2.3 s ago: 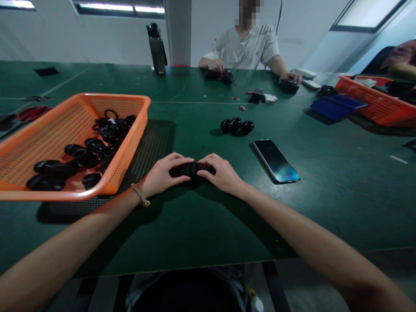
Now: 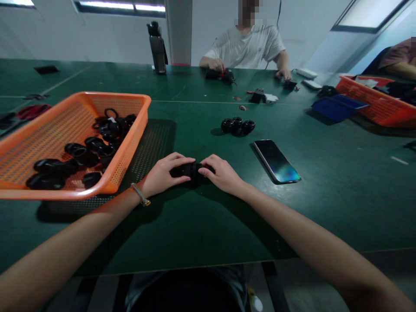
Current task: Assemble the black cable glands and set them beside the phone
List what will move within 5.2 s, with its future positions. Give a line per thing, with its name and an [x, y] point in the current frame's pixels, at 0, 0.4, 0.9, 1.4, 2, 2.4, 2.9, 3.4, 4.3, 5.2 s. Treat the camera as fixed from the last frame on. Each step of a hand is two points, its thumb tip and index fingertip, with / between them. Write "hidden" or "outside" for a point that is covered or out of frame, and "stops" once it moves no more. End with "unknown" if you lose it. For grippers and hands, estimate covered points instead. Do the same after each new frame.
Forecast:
right hand: [197, 170]/[198, 172] [198, 169]/[198, 173] [199, 172]/[195, 160] [201, 173]/[198, 165] stops

